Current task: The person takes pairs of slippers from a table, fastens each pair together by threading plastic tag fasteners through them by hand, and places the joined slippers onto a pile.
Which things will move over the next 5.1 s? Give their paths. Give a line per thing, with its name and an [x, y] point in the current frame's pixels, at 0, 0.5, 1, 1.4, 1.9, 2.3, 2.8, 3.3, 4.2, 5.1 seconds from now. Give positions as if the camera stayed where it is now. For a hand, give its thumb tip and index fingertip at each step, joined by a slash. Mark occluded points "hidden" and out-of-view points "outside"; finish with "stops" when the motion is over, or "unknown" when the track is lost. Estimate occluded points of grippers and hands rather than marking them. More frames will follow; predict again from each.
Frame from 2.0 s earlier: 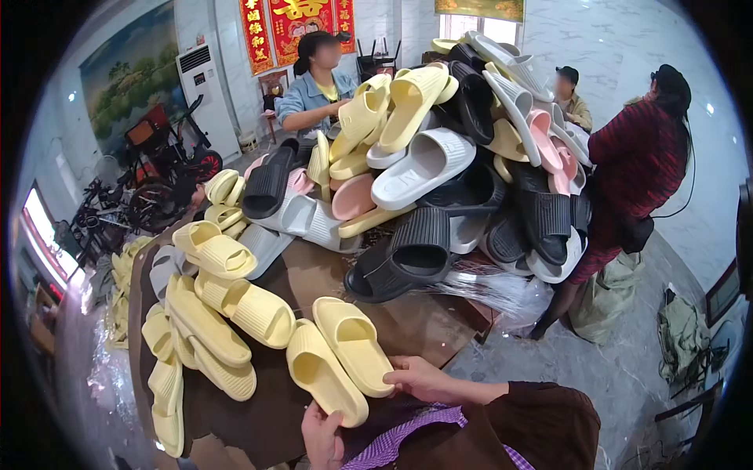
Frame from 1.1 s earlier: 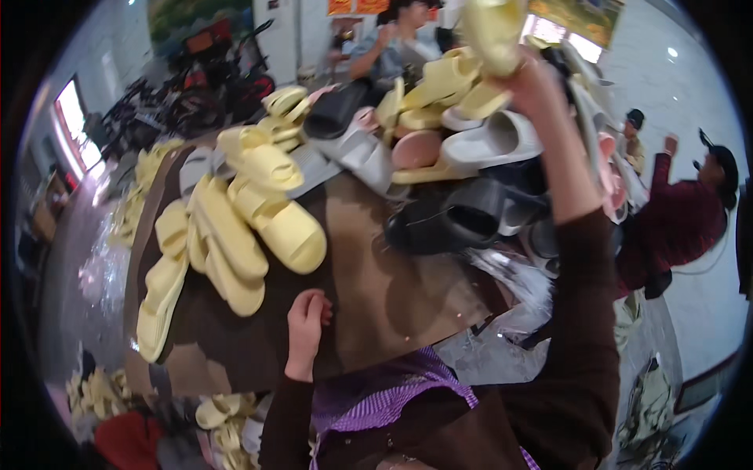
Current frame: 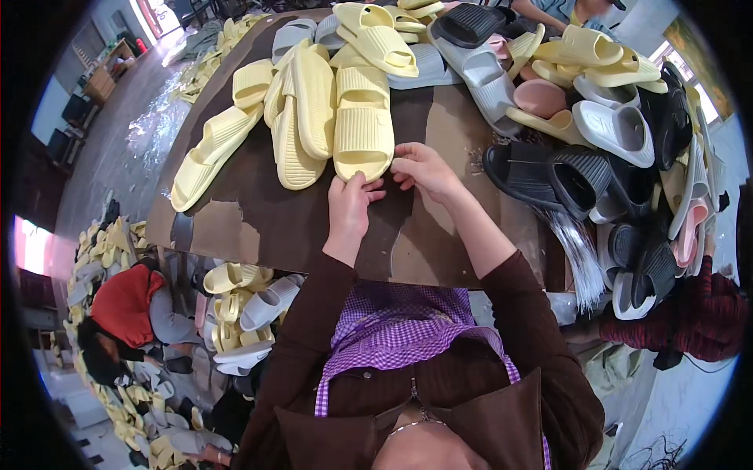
pale yellow slipper: [362, 135] [342, 189] [266, 236] [375, 181] stops
pale yellow slipper: [362, 89] [395, 131] [358, 154] [445, 173] stops
thin clear plastic tag fastener: hidden hidden hidden hidden [415, 108] [425, 119] [414, 138] [394, 139] [377, 159] [407, 266]
left hand: [361, 173]/[364, 166] [298, 225]/[304, 209] [212, 165]/[218, 153] [192, 198]/[186, 185] [247, 212]/[245, 200] [316, 187]/[312, 174] [394, 153]/[390, 150] [346, 158]/[343, 160] [274, 198]/[274, 197] [352, 231]/[357, 226]
right hand: [396, 157]/[393, 153] [438, 105]/[428, 110] [326, 84]/[323, 81] [366, 145]/[361, 143] [407, 105]/[403, 110] [412, 122]/[409, 127] [435, 127]/[432, 129] [467, 125]/[456, 119] [542, 160]/[523, 153] [450, 232]/[447, 225]

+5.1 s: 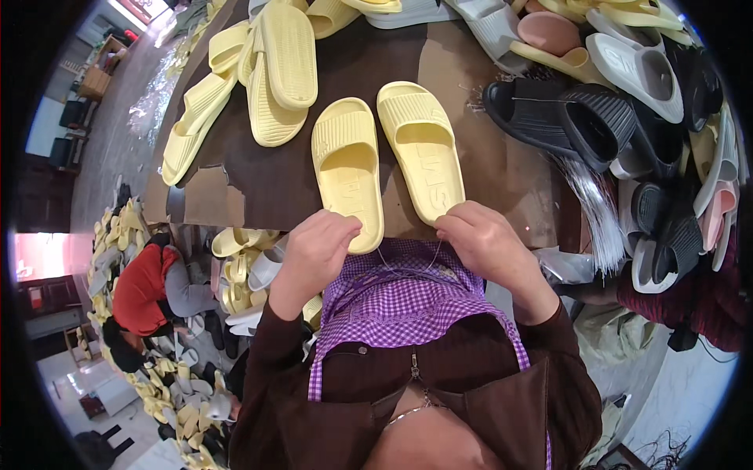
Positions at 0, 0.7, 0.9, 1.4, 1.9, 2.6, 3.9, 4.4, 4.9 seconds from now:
thin clear plastic tag fastener: [406, 268] [402, 192] [409, 191] [408, 176] [409, 161] [406, 141] [426, 116] [423, 115] [424, 123]
left hand: [351, 233]/[355, 227] [374, 176]/[380, 169] [382, 174]/[388, 167] [387, 172]/[388, 168] [386, 172]/[384, 174] [393, 166]/[392, 166] [421, 109]/[425, 113] [417, 111]/[423, 117] [425, 120]/[426, 124]
right hand: [450, 234]/[446, 226] [447, 173]/[430, 152] [467, 177]/[448, 151] [488, 156]/[475, 144] [451, 113]/[460, 120] [383, 109]/[383, 110] [433, 115]/[429, 110] [431, 119]/[429, 117] [433, 127]/[429, 123]

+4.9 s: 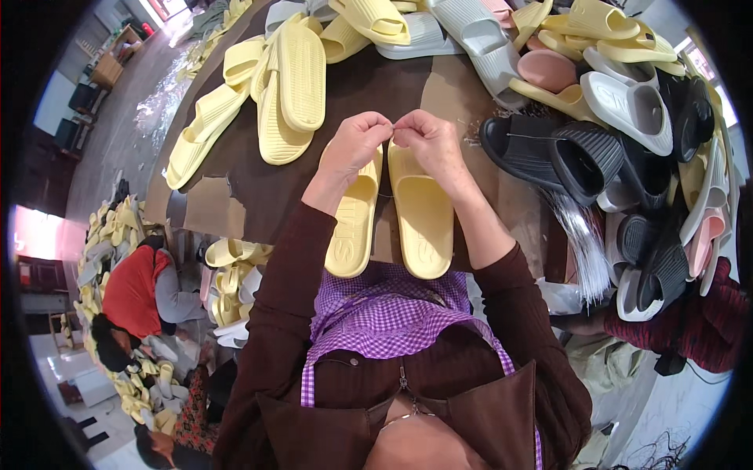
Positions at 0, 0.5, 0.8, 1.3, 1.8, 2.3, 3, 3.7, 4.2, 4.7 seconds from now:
pale yellow slipper: [353, 211] [353, 211] [365, 193] [401, 164] hidden hidden hidden hidden hidden hidden
pale yellow slipper: [421, 206] [421, 206] [409, 185] [403, 151] hidden hidden hidden hidden hidden hidden
pale yellow slipper: [281, 129] [281, 129] [281, 129] [281, 129] [281, 129] [286, 122] [365, 168] [341, 242] [371, 203] [399, 184]
pale yellow slipper: hidden hidden hidden hidden hidden [266, 80] [419, 123] [376, 137] [346, 159] [346, 159]
left hand: [392, 127]/[393, 130] [318, 166]/[314, 154] [340, 216]/[330, 188] [369, 181]/[367, 158] [345, 189]/[350, 178] [279, 121]/[262, 115] [354, 220]/[344, 180] [345, 238]/[340, 221] [327, 193]/[345, 175] [379, 152]/[393, 147]
right hand: [401, 132]/[397, 129] [472, 189]/[475, 186] [428, 219]/[447, 194] [429, 192]/[418, 177] unknown

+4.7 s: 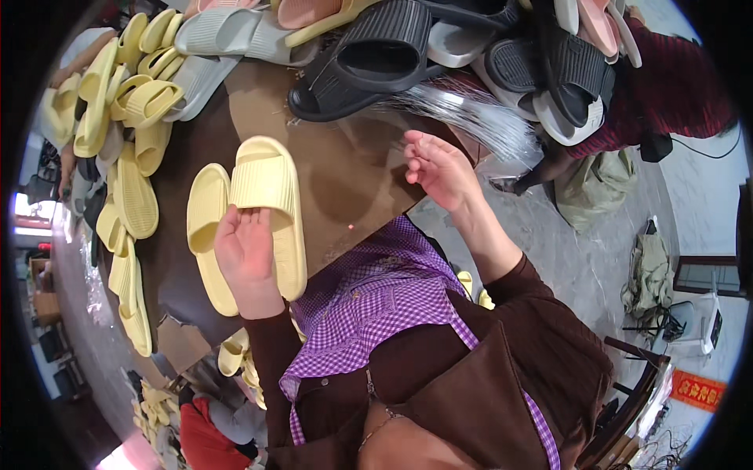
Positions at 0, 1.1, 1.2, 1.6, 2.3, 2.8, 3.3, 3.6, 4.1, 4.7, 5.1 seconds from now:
thin clear plastic tag fastener: [402, 143] [374, 169] [374, 161] [328, 195] [251, 266] [243, 289] [256, 311] [256, 278] [248, 287] [237, 248] [265, 295]
left hand: [231, 207]/[242, 190] [354, 200]/[354, 187] [330, 210]/[331, 201] [234, 280]/[238, 275] [220, 301]/[221, 294] [209, 317]/[205, 311] [225, 293]/[219, 282] [228, 279]/[228, 265] [222, 308]/[218, 292] [222, 296]/[220, 277] [218, 269]/[219, 252]
right hand: [414, 141]/[405, 139] [405, 138]/[395, 142] [428, 121]/[417, 124] [439, 109]/[430, 110] [351, 227]/[336, 214] [303, 280]/[294, 275] [292, 299]/[279, 294] [288, 249]/[283, 245] [292, 307]/[280, 301] [314, 311]/[309, 305] [313, 294]/[305, 291]

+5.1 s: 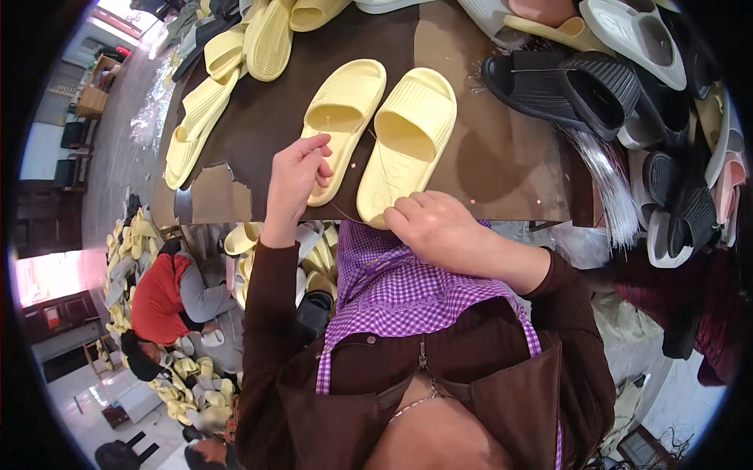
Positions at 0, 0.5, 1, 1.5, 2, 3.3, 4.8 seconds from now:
thin clear plastic tag fastener: [353, 206] [350, 209] [344, 208] [363, 172] [363, 169] [376, 130] [378, 119]
left hand: [318, 152]/[328, 139] [334, 131]/[340, 125] [340, 121]/[343, 122] [340, 123]/[344, 122] [339, 119]/[338, 116] [341, 111]/[327, 106] [345, 107]/[341, 110]
right hand: [406, 235]/[403, 227] [389, 241]/[394, 236] [388, 242]/[393, 238] [406, 168]/[404, 160] [432, 144]/[421, 129] [421, 28]/[414, 31] [379, 62]/[367, 60]

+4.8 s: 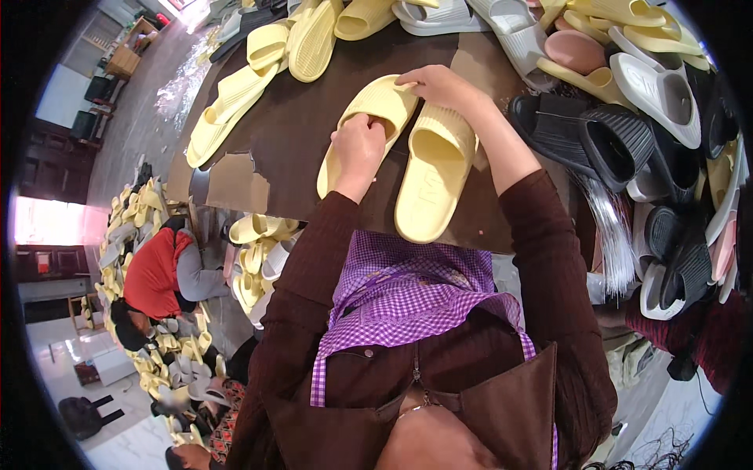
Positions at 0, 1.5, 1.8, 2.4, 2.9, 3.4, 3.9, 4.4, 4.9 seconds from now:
pale yellow slipper: [368, 132] [371, 135] [395, 135] [371, 142] stops
thin clear plastic tag fastener: [404, 139] [417, 118] [424, 89] [456, 104] [458, 92] stops
left hand: [374, 121]/[370, 123] [382, 127]/[375, 129] [401, 92]/[401, 86] [452, 92]/[458, 95] [455, 86]/[459, 85] [456, 90]/[455, 87] stops
right hand: [414, 83]/[403, 80] [412, 73]/[415, 78] [429, 67]/[424, 74] [485, 78]/[464, 88] [472, 88]/[462, 92] [464, 92]/[460, 89] unknown

